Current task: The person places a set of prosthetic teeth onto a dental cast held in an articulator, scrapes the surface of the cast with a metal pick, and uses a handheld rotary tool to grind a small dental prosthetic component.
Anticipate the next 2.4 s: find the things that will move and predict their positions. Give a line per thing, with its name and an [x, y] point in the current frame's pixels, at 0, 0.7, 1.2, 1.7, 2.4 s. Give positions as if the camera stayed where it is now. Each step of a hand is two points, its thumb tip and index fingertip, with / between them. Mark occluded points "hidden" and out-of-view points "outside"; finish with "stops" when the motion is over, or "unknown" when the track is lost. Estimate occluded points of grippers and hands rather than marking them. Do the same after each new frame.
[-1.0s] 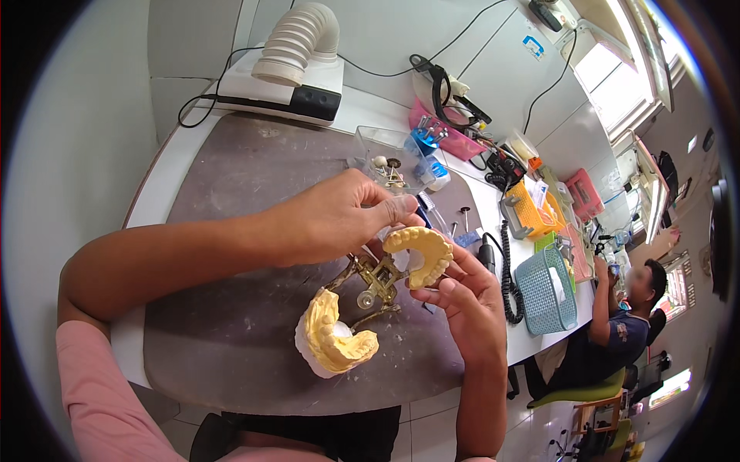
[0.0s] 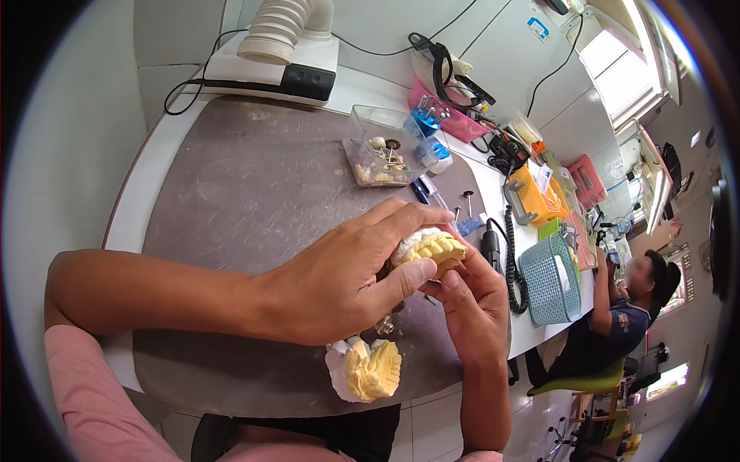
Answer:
left hand: [429, 270]/[446, 217] [438, 289]/[467, 246] [415, 266]/[434, 233] [414, 260]/[430, 231] [422, 262]/[429, 224]
right hand: [448, 272]/[440, 224] [445, 268]/[439, 233] [437, 263]/[421, 224] [435, 263]/[421, 223] [431, 277]/[423, 234]

